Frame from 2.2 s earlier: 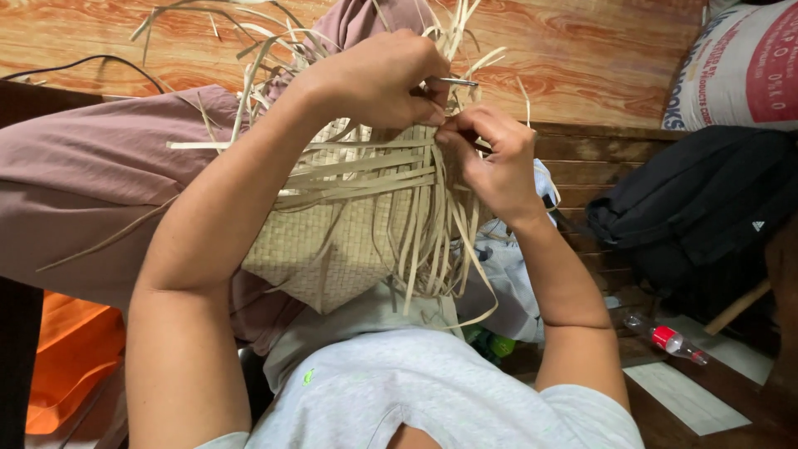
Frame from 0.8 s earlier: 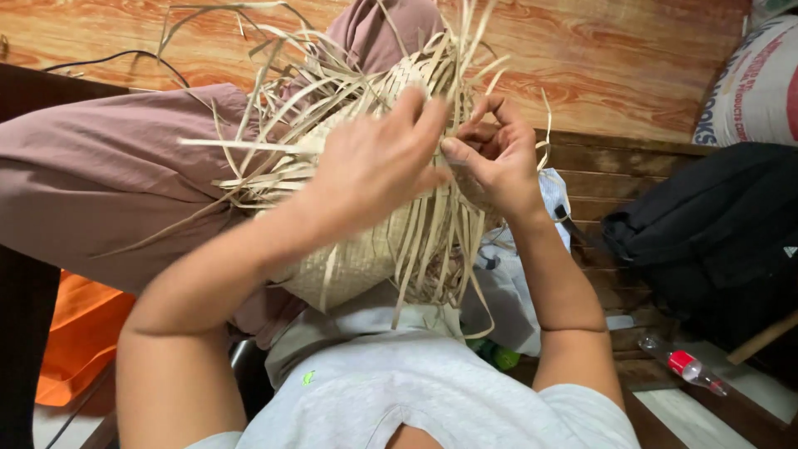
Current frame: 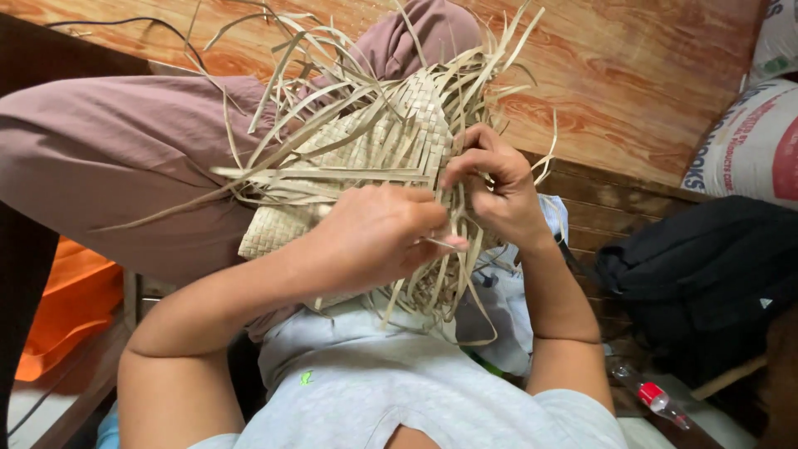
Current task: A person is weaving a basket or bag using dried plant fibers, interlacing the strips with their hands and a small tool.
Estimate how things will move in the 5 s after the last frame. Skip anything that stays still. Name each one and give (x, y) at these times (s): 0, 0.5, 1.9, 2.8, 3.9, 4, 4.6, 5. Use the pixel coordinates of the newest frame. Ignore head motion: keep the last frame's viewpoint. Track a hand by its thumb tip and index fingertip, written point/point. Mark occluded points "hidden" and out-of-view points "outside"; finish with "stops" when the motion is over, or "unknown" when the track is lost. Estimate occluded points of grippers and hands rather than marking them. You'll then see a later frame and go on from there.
partly woven straw basket: (372, 181) (357, 193) (368, 203) (371, 202) (392, 199) (392, 199) (396, 206) (413, 205)
small metal weaving tool with wooden handle: (434, 239) (425, 189) (480, 107) (497, 120) (492, 118) (492, 118) (495, 142) (456, 198)
left hand: (451, 249)/(425, 241) (415, 199)/(403, 182) (444, 160)/(450, 140) (451, 146)/(461, 150) (460, 147)/(497, 116) (459, 147)/(500, 114) (468, 159)/(509, 126) (458, 197)/(434, 178)
right hand: (465, 181)/(447, 188) (443, 173)/(452, 202) (467, 176)/(476, 155) (475, 172)/(474, 162) (487, 163)/(492, 157) (489, 163)/(490, 157) (482, 182)/(479, 171) (489, 210)/(493, 204)

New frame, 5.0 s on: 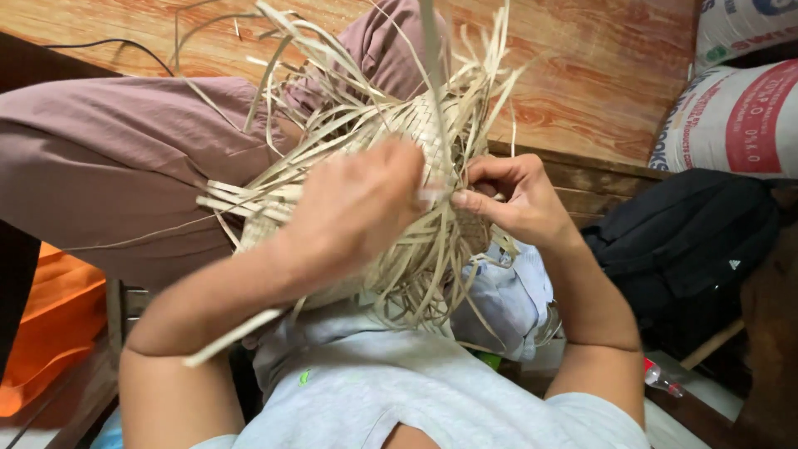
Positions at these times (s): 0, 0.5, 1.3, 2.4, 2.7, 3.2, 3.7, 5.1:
partly woven straw basket: (380, 206) (362, 218) (345, 211) (352, 216) (363, 213) (368, 207) (363, 209) (361, 207)
small metal weaving tool with wooden handle: (421, 195) (318, 107) (457, 138) (438, 146) (289, 145) (323, 125) (350, 111) (361, 194)
left hand: (424, 193)/(397, 177) (411, 154)/(433, 133) (414, 159)/(452, 144) (416, 164)/(451, 122) (396, 175)/(394, 167) (389, 164)/(385, 166) (399, 190)/(388, 177) (348, 186)/(348, 186)
right hand: (458, 203)/(461, 197) (434, 189)/(439, 175) (451, 187)/(448, 176) (436, 182)/(438, 173) (434, 182)/(434, 177) (429, 182)/(424, 180) (426, 167)/(432, 184) (412, 183)/(418, 170)

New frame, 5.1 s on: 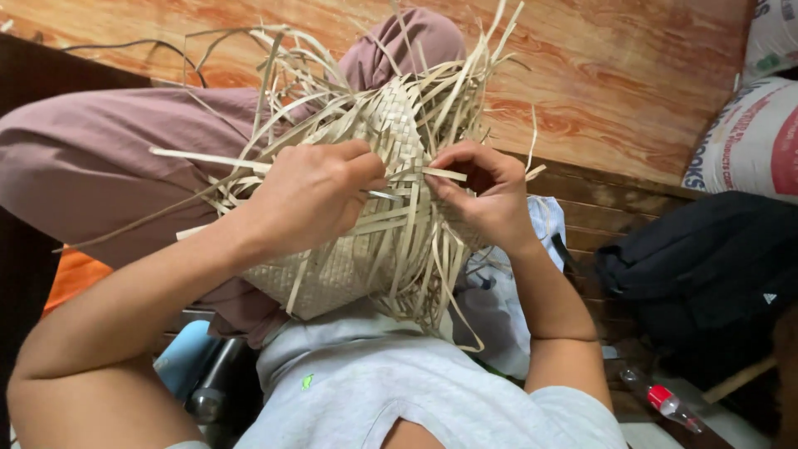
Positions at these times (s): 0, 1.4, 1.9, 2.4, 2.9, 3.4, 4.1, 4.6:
partly woven straw basket: (374, 206) (359, 209) (373, 196) (347, 215) (332, 211) (356, 216) (366, 213) (367, 211)
small metal weaving tool with wooden handle: (374, 193) (268, 199) (258, 223) (321, 208) (404, 228) (218, 200) (265, 197) (261, 203)
left hand: (363, 185)/(363, 185) (313, 211)/(313, 211) (311, 248)/(317, 241) (298, 199)/(311, 195) (398, 185)/(384, 183) (350, 148)/(319, 119) (361, 167)/(361, 172) (360, 168)/(358, 176)
right hand: (423, 184)/(430, 171) (462, 159)/(462, 116) (447, 181)/(459, 132) (423, 195)/(426, 146) (430, 191)/(421, 186) (498, 150)/(509, 143) (436, 170)/(433, 164) (428, 169)/(423, 156)

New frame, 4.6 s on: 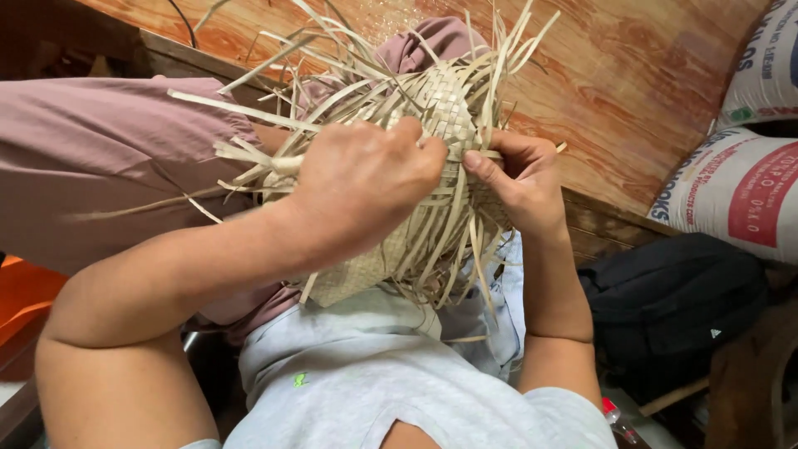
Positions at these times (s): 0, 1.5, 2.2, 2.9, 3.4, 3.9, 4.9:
partly woven straw basket: (399, 193) (401, 197) (412, 192) (412, 187) (416, 202) (413, 196) (420, 136)
small metal weaving tool with wooden handle: (293, 163) (316, 125) (431, 149) (452, 146) (467, 173) (488, 181) (469, 114)
left hand: (405, 148)/(401, 155) (433, 145)/(429, 150) (457, 161)/(457, 161) (451, 145)/(451, 142) (458, 162)/(462, 171) (459, 166)/(469, 172) (441, 138)/(469, 113)
right hand: (469, 163)/(466, 149) (476, 168)/(475, 156) (470, 163)/(478, 172) (475, 163)/(483, 175) (512, 182)/(517, 190) (508, 192)/(506, 189) (525, 131)/(529, 132)

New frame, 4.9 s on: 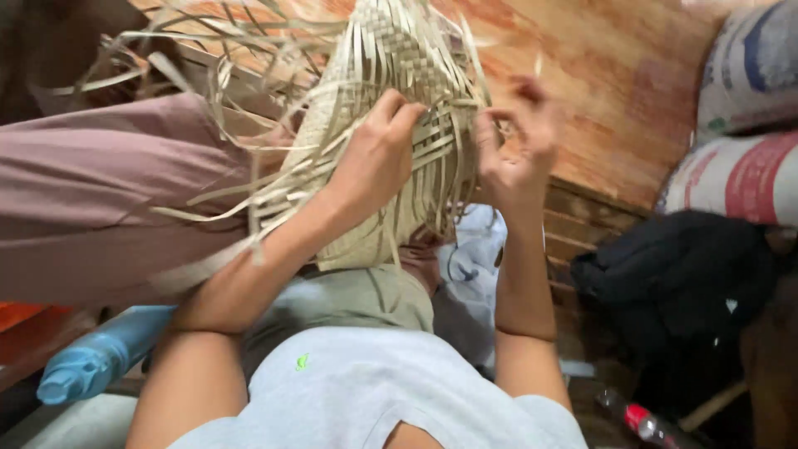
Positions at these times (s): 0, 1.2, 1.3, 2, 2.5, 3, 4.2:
partly woven straw basket: (380, 137) (350, 149) (348, 150) (353, 153) (358, 158) (349, 170) (343, 170)
small metal weaving tool with wooden handle: (424, 111) hidden hidden hidden hidden hidden (129, 179)
left hand: (402, 137)/(423, 110) (364, 124)/(371, 93) (364, 121)/(374, 94) (346, 123)/(353, 97) (335, 113)/(335, 116) (345, 103)/(346, 89) (187, 176)/(186, 183)
right hand: (477, 119)/(481, 120) (409, 92)/(411, 93) (409, 92)/(409, 87) (404, 88)/(396, 80) (378, 81)/(380, 73) (379, 95)/(383, 82) (387, 129)/(389, 96)

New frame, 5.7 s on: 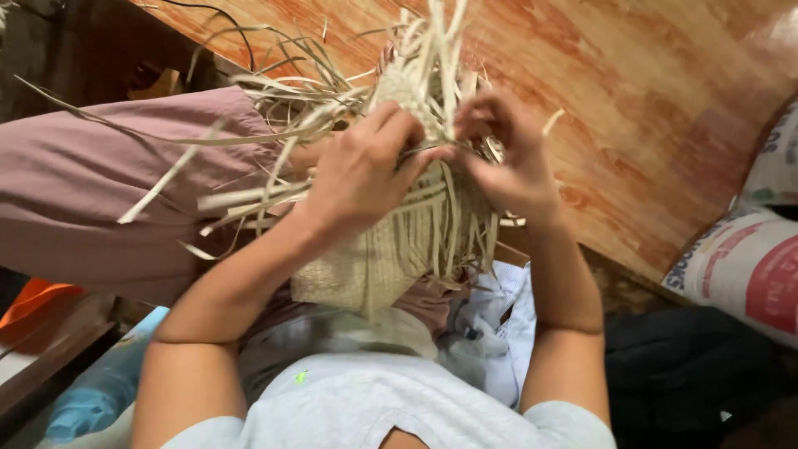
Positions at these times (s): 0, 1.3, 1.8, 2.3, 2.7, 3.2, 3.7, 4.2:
partly woven straw basket: (387, 200) (409, 201) (408, 198) (402, 199) (400, 190) (389, 192) (396, 181) (401, 185)
small metal weaving tool with wooden handle: (418, 146) (458, 138) (449, 129) (424, 113) (200, 151) (132, 320) (350, 219) (365, 235)
left hand: (438, 146)/(413, 142) (468, 167)/(454, 122) (450, 145)/(453, 120) (468, 168)/(459, 173) (307, 180)/(305, 129) (214, 200)/(263, 192) (426, 233)/(450, 205) (408, 263)/(418, 255)
right hand: (435, 159)/(457, 119) (466, 183)/(500, 147) (467, 171)/(478, 132) (461, 167)/(469, 139) (465, 160)/(468, 145) (463, 146)/(464, 145) (463, 149)/(463, 135) (474, 156)/(459, 131)

